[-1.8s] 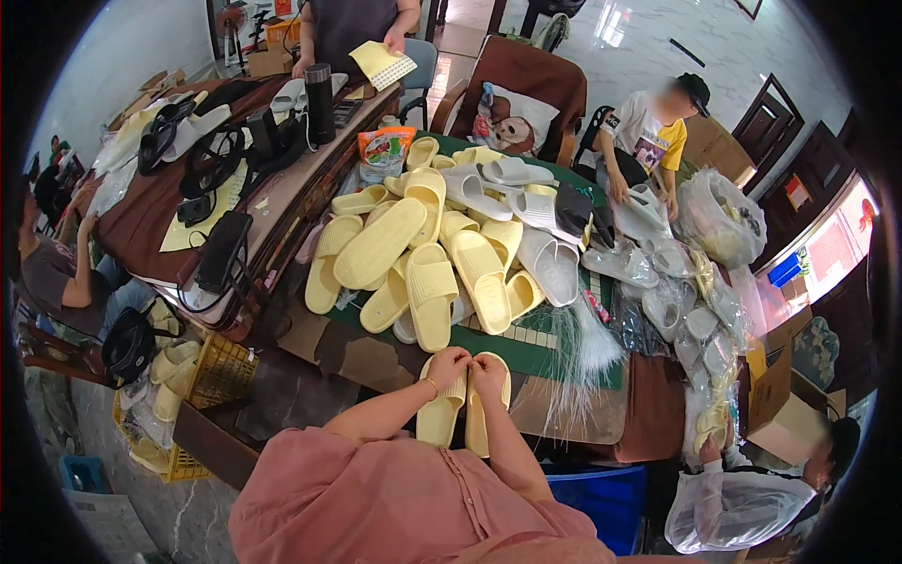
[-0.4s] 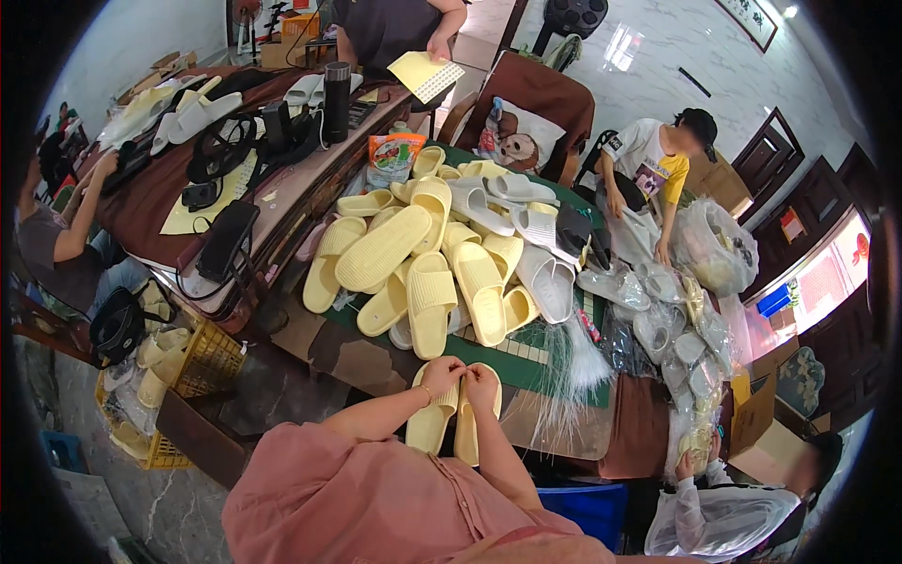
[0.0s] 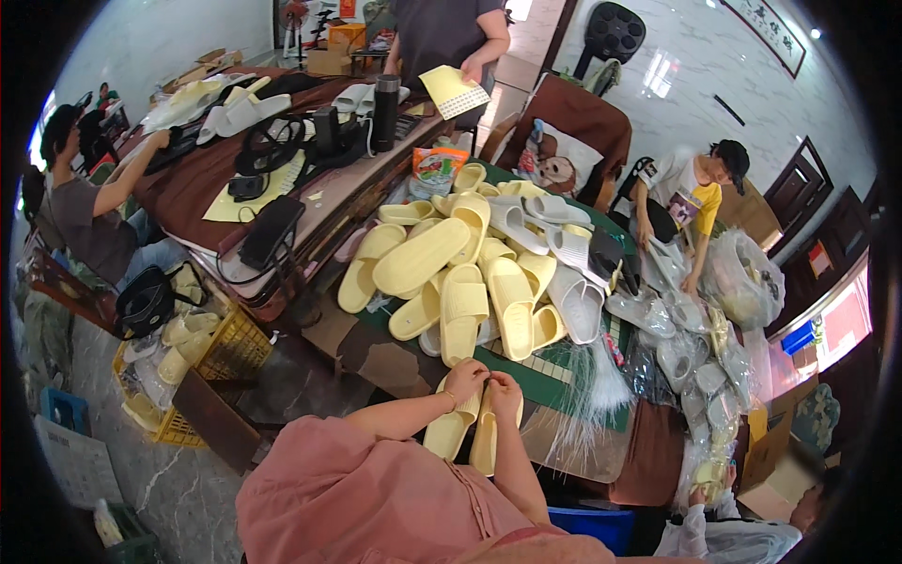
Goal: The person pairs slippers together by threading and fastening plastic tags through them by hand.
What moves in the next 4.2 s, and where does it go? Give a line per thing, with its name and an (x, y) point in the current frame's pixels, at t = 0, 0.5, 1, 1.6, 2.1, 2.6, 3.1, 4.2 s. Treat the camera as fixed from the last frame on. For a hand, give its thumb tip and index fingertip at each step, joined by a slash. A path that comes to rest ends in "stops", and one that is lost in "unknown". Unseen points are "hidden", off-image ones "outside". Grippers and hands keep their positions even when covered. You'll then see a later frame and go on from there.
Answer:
yellow slipper: (452, 417) (450, 418) (450, 416) (453, 409) (451, 409) (452, 410) (474, 342) (515, 203)
yellow slipper: (495, 426) (489, 430) (489, 429) (490, 427) (489, 430) (486, 433) (496, 390) (526, 212)
left hand: (486, 372)/(484, 371) (492, 372)/(490, 371) (499, 372)/(497, 370) (479, 420)/(476, 415) (481, 429)/(462, 427) (477, 426)/(461, 426) (475, 378)/(468, 372) (448, 412)/(453, 404)
right hand: (492, 379)/(494, 373) (493, 377)/(494, 374) (496, 376)/(499, 372) (491, 386)/(491, 384) (489, 386)/(491, 386) (510, 398)/(511, 398) (529, 420)/(528, 418) (522, 417)/(526, 412)

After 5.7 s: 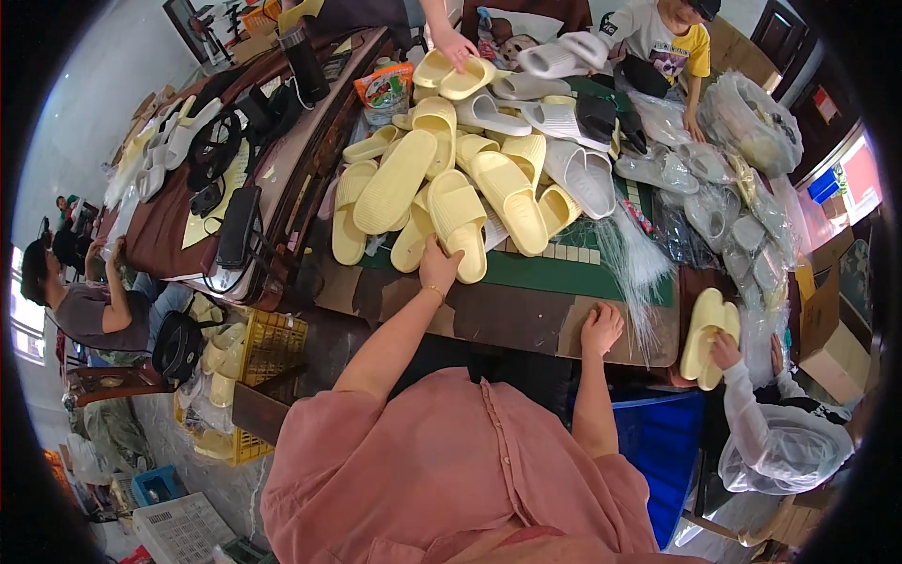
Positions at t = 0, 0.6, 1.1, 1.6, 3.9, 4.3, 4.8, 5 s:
yellow slipper: (458, 224) (478, 309) (470, 311) (472, 313) (478, 318) stops
yellow slipper: (510, 202) (510, 202) (525, 259) (533, 284) (523, 328) stops
yellow slipper: (700, 333) (700, 333) (700, 333) (700, 333) (666, 308) (660, 320) (661, 310) (607, 297)
yellow slipper: (722, 345) (722, 345) (722, 345) (722, 345) (692, 322) (689, 328) (695, 327) (643, 299)
left hand: (459, 252)/(436, 237) (457, 320)/(461, 304) (450, 317)/(452, 305) (460, 317)/(456, 305) (509, 328)/(487, 335) (515, 327)/(491, 337) stops

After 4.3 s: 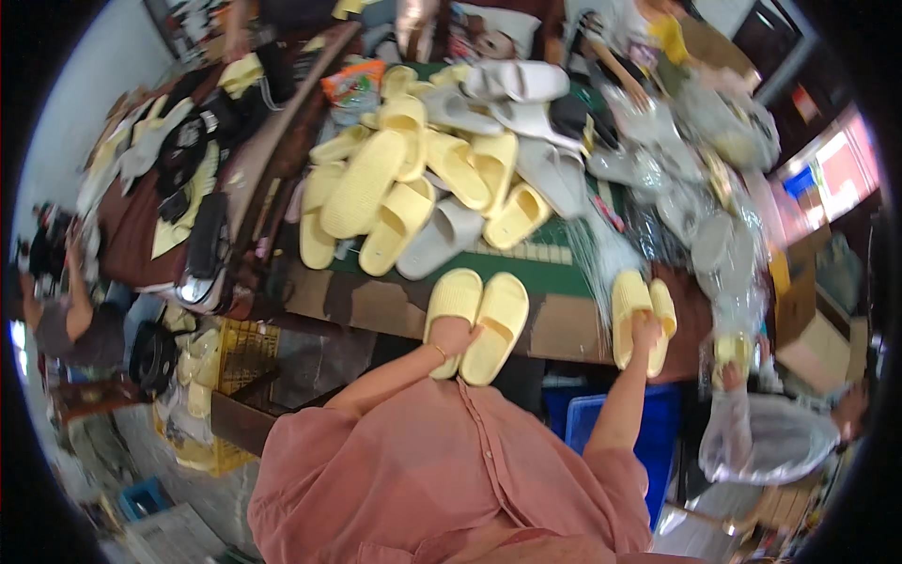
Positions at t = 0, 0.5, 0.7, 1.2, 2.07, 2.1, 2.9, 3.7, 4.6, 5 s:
yellow slipper: (450, 321) (452, 320) (453, 320) (387, 224) (398, 104) stops
yellow slipper: (495, 327) (493, 327) (494, 327) (437, 238) (432, 138) stops
yellow slipper: (630, 317) (638, 304) (594, 294) (502, 315) (459, 308) (455, 307) (451, 306) (448, 322) stops
yellow slipper: (660, 324) (671, 319) (627, 295) (537, 309) (505, 311) (498, 311) (496, 308) (492, 324) stops
left hand: (483, 328)/(460, 338) (483, 327)/(462, 336) (483, 323)/(462, 335) (419, 219)/(393, 234) (477, 335)/(472, 332) (476, 335)/(472, 332) (469, 311)/(464, 312) (465, 328)/(461, 326) stops
right hand: (635, 314)/(644, 309) (650, 319)/(660, 314) (606, 306)/(618, 298) (514, 322)/(524, 305) (487, 311)/(496, 310) (482, 310)/(489, 309) (482, 308)/(487, 309) (477, 325)/(483, 325) stops

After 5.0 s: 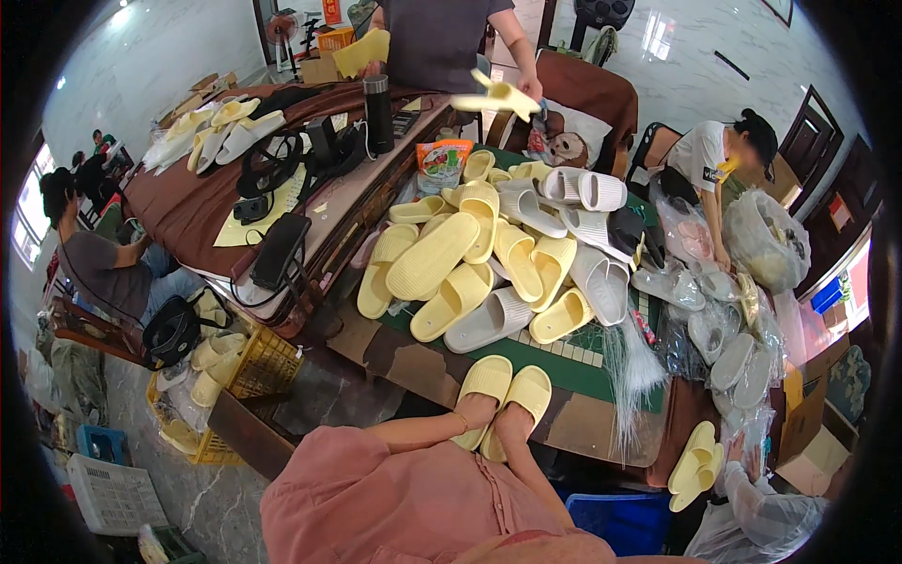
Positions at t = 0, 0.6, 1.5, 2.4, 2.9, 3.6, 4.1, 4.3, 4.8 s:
right hand: (504, 408)/(509, 410) (504, 409)/(509, 409) (502, 408)/(503, 412) (607, 403)/(615, 403) (613, 411)/(616, 414) (632, 402)/(633, 403) (620, 413)/(620, 414) (607, 413)/(606, 414) (605, 404)/(607, 405)

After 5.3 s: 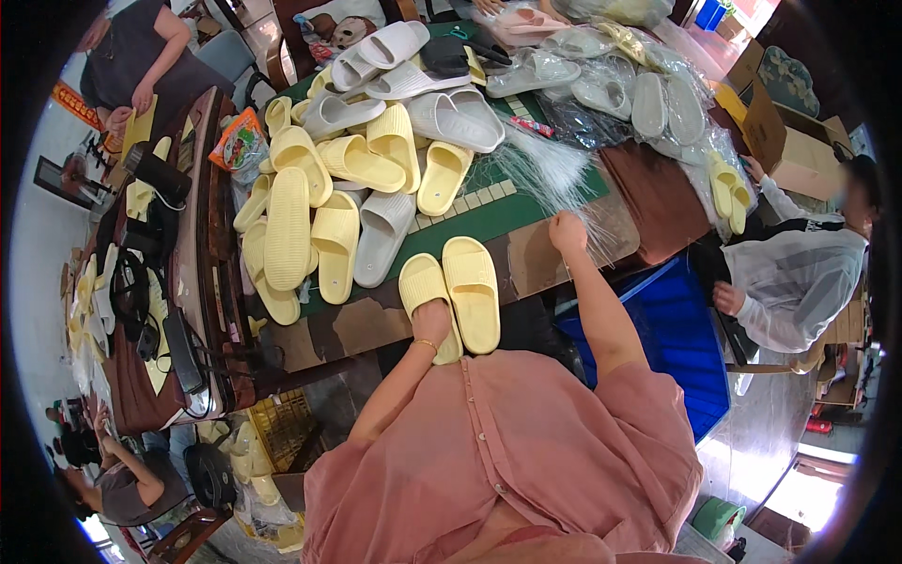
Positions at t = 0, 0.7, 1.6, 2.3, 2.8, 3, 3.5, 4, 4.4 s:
clear plastic tag: hidden (540, 208) (533, 204) (465, 303) (458, 331) (441, 333) (447, 351) (438, 340) (448, 317)
left hand: (445, 304)/(440, 312) (442, 305)/(435, 312) (446, 304)/(444, 306) (454, 304)/(447, 305) (447, 332)/(448, 322) (413, 317)/(424, 316) (436, 350)/(434, 360) (436, 332)/(437, 344) (434, 314)/(437, 324)
right hand: (555, 218)/(559, 221) (540, 212)/(541, 216) (532, 202)/(532, 210) (467, 308)/(472, 304) (468, 333)/(471, 329) (463, 344)/(465, 339) (461, 354)/(461, 351) (449, 352)/(450, 347) (462, 320)/(464, 316)

